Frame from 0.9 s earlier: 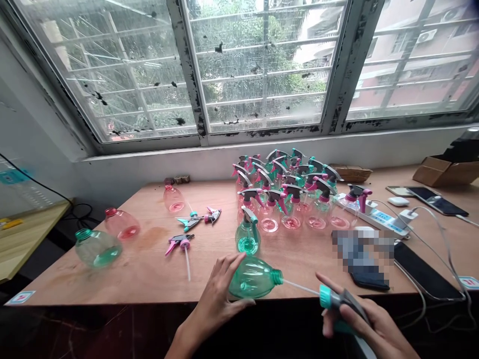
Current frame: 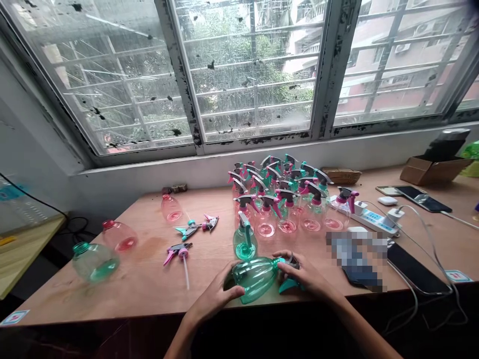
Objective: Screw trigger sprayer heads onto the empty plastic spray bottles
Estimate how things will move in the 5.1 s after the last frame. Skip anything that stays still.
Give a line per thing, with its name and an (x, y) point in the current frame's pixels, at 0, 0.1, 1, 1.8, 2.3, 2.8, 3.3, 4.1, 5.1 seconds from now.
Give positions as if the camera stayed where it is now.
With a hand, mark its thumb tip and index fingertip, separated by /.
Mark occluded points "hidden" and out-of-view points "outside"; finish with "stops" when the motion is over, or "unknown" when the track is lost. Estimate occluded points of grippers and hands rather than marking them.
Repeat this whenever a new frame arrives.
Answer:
left hand: (245, 290)/(245, 262) (246, 297)/(244, 261) (246, 307)/(241, 254) (244, 297)/(238, 250) (244, 300)/(238, 252) (244, 306)/(240, 254) (244, 299)/(241, 254) (242, 305)/(239, 254) (242, 304)/(242, 256)
right hand: (278, 264)/(274, 259) (279, 264)/(276, 260) (281, 273)/(283, 272) (280, 271)/(283, 269) (280, 271)/(283, 268) (280, 271)/(284, 270) stops

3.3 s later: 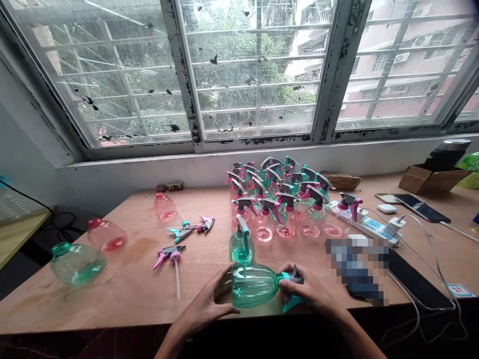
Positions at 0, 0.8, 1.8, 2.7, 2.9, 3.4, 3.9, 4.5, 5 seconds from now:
left hand: (240, 311)/(238, 261) (237, 319)/(235, 261) (237, 318)/(238, 263) (237, 306)/(237, 261) (236, 310)/(235, 259) (237, 319)/(237, 261) (236, 321)/(238, 263) (237, 314)/(235, 260) (236, 321)/(235, 260)

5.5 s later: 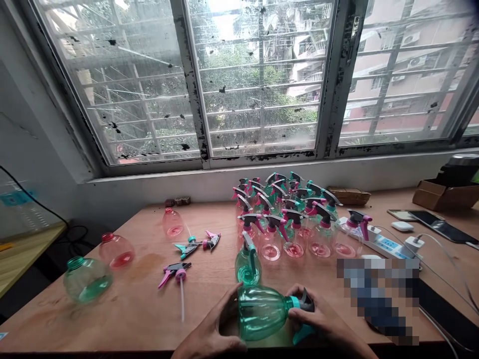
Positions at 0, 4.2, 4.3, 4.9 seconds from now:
left hand: (245, 356)/(245, 283) (241, 341)/(248, 285) (242, 340)/(245, 282) (246, 344)/(242, 278)

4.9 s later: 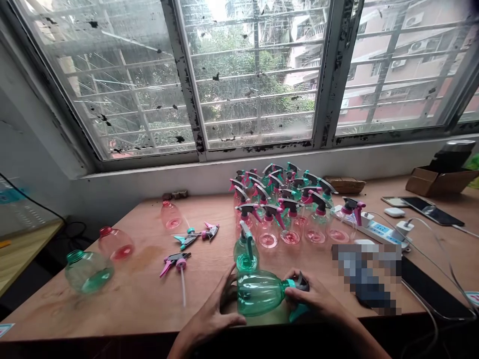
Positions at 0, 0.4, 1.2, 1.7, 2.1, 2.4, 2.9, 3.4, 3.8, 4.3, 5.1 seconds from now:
green plastic bottle: (260, 292) (261, 292) (261, 294) (260, 294) (261, 291) (261, 293) (261, 291) (261, 290) (262, 293) (264, 296) (263, 302)
left hand: (244, 323)/(239, 265) (245, 324)/(241, 266) (244, 330)/(242, 269) (240, 326)/(240, 266) (243, 320)/(241, 266) (243, 327)/(242, 270) (244, 325)/(243, 270) (244, 319)/(243, 268) (236, 294)/(242, 283) (243, 309)/(247, 279) (241, 297)/(250, 287)
right hand: (286, 290)/(288, 287) (286, 291)/(288, 287) (285, 290)/(288, 288) (285, 290)/(287, 287) (285, 290)/(288, 287) (285, 292)/(287, 288) (285, 290)/(287, 287) (286, 290)/(287, 286) (287, 290)/(288, 286) (292, 283)/(291, 283) (289, 294)/(290, 290)

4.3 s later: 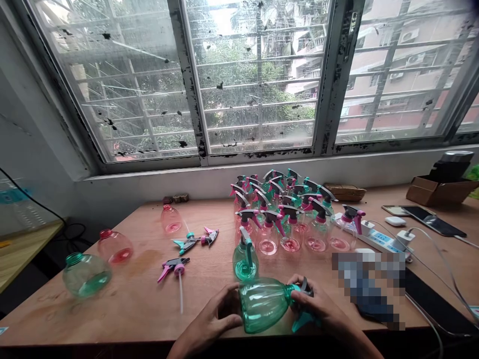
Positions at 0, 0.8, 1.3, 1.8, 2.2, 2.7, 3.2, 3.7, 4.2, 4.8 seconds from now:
left hand: (242, 318)/(247, 286) (240, 305)/(249, 294) (239, 304)/(247, 288) (237, 302)/(246, 283) (237, 303)/(243, 278) stops
right hand: (292, 292)/(291, 291) (289, 303)/(290, 299) (289, 302)/(289, 299) (287, 306)/(289, 300) (287, 305)/(288, 300) (289, 306)/(288, 299) (287, 303)/(288, 297) (288, 304)/(289, 301) (287, 307)/(287, 300) (287, 309)/(286, 301)

